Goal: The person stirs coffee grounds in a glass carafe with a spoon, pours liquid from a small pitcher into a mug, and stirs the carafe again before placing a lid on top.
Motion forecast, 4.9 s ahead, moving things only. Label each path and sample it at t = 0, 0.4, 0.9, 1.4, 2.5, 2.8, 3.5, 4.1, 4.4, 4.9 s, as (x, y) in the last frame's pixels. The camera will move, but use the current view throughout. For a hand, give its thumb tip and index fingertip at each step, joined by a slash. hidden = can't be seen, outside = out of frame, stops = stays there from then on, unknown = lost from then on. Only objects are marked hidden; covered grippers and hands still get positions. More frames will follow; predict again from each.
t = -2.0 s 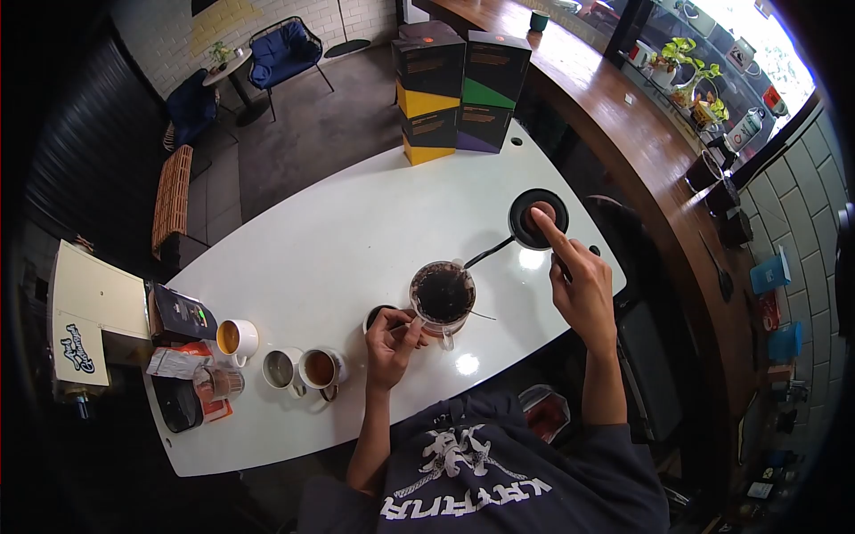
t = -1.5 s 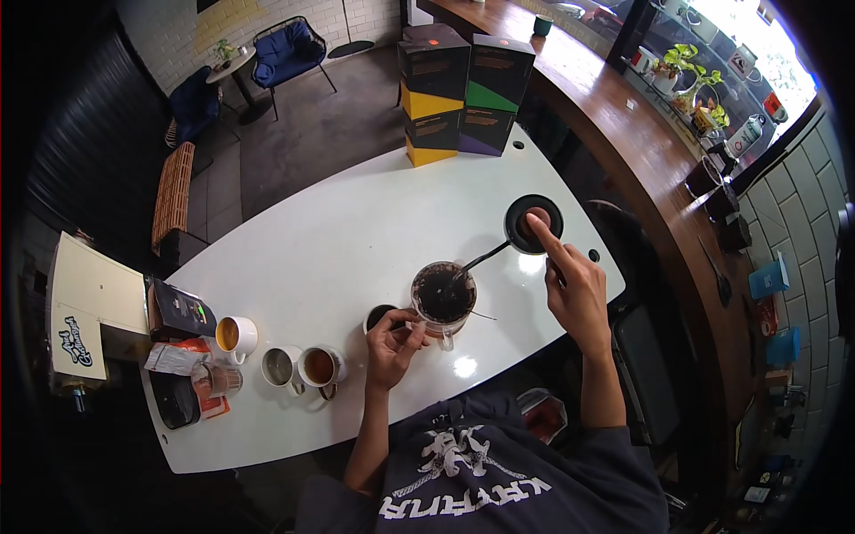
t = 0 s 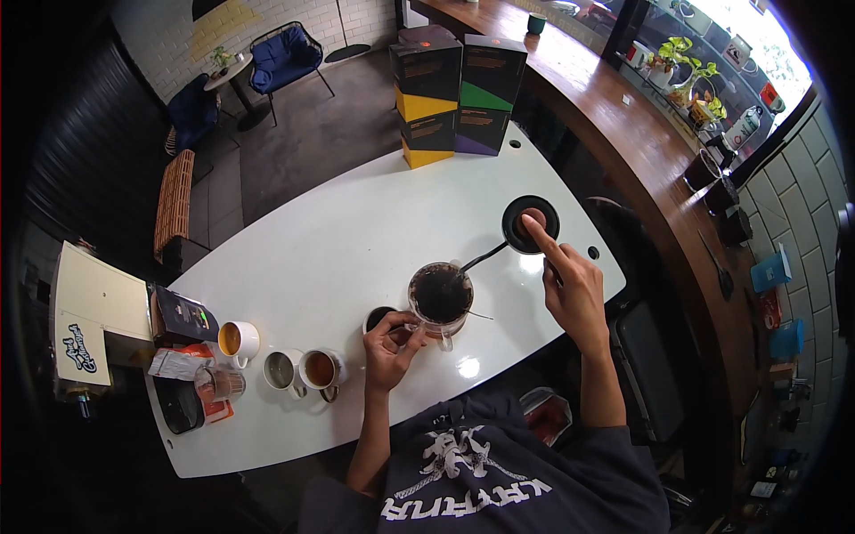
dark gooseneck kettle: (530, 226) (526, 227) (522, 229) (518, 231) (522, 226) (512, 235) (522, 231) (516, 235) stops
right hand: (552, 269)/(531, 217) (548, 269)/(525, 220) (545, 272)/(521, 222) (543, 274)/(519, 222) (546, 271)/(522, 217) (539, 276)/(513, 226) (545, 270)/(523, 219) (540, 276)/(517, 225) stops

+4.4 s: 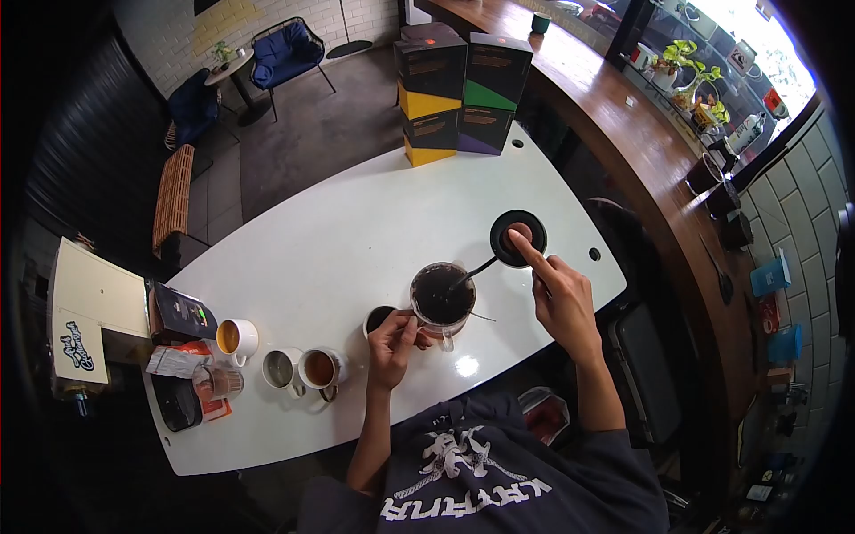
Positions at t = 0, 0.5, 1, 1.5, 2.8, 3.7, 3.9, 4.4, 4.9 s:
dark gooseneck kettle: (517, 239) (522, 240) (523, 246) (537, 244) (518, 250) stops
metal spoon: (477, 315) (477, 315) (477, 315) (477, 315) (477, 315) (466, 318) (465, 315) (467, 301) (468, 300)
left hand: (413, 322)/(424, 323) (414, 321)/(423, 319) (416, 323)/(423, 320) (408, 327)/(414, 320) (402, 333)/(405, 320) (417, 324)/(424, 323) (416, 324)/(427, 322) (419, 323)/(426, 333) (419, 324)/(426, 332)
right hand: (543, 279)/(518, 231) (544, 279)/(523, 231) (544, 279)/(539, 224) (549, 270)/(548, 226) (510, 302)/(513, 272) (477, 333)/(472, 317) (475, 328)/(468, 314) (483, 312)/(474, 302) (485, 303)/(476, 301)

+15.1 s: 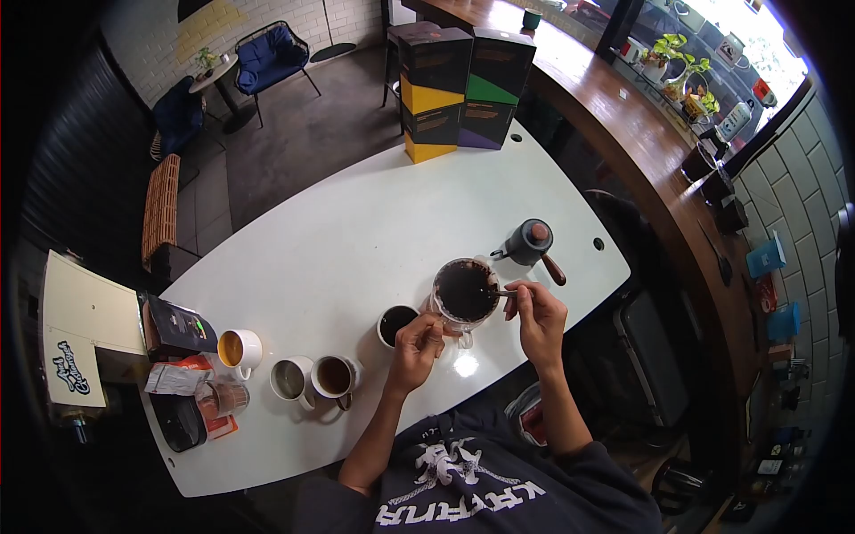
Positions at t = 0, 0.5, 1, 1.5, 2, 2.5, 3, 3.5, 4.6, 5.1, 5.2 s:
metal spoon: (502, 292) (502, 293) (502, 294) (503, 293) (503, 295) (511, 297) (505, 301) (504, 275) (494, 293) stops
left hand: (441, 323)/(445, 333) (441, 325)/(443, 337) (440, 324)/(444, 334) (441, 324)/(447, 332) (441, 324)/(443, 335) (442, 325)/(445, 335) (441, 325)/(445, 335) (441, 325)/(445, 335) (427, 325)/(420, 310) (321, 378)/(301, 360) (329, 385)/(300, 361)
right hand: (519, 288)/(506, 289) (517, 287)/(506, 289) (517, 288)/(506, 289) (520, 285)/(507, 288) (530, 301)/(518, 296) (536, 316)/(532, 306) (525, 309)/(522, 302) (520, 291)/(519, 282) (510, 283)/(511, 276) (484, 314)/(510, 245) (484, 314)/(516, 240)

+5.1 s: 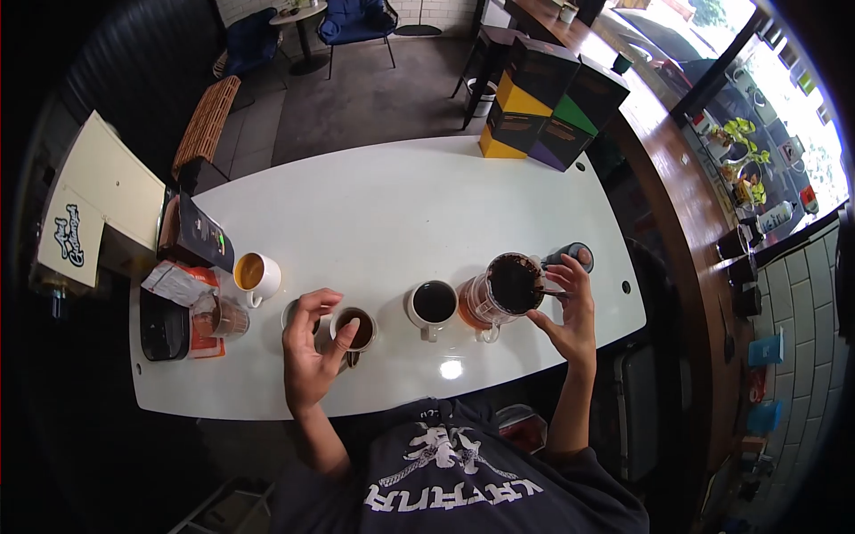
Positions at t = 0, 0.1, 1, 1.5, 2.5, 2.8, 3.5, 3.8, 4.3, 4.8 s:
metal spoon: (549, 291) (549, 291) (549, 291) (558, 294) (567, 289) (561, 290) (563, 291) (564, 293) (571, 292) hidden
glass coffee dripper with grounds: (513, 284) (513, 284) (515, 284) (522, 282) (529, 274) (524, 276) (527, 277) (527, 277) (533, 274) hidden
left hand: (354, 324)/(339, 300) (356, 334)/(335, 300) (377, 332)/(358, 294) (385, 331)/(373, 295) (441, 344)/(426, 337) (438, 338)/(436, 343) (437, 336)/(438, 343) stops
right hand: (525, 311)/(567, 256) (527, 311)/(573, 253) (497, 319)/(547, 251) (503, 314)/(551, 248) (511, 307)/(552, 247) (506, 308)/(547, 248) (507, 308)/(553, 249) (507, 310)/(553, 250) (508, 307)/(563, 242) unknown

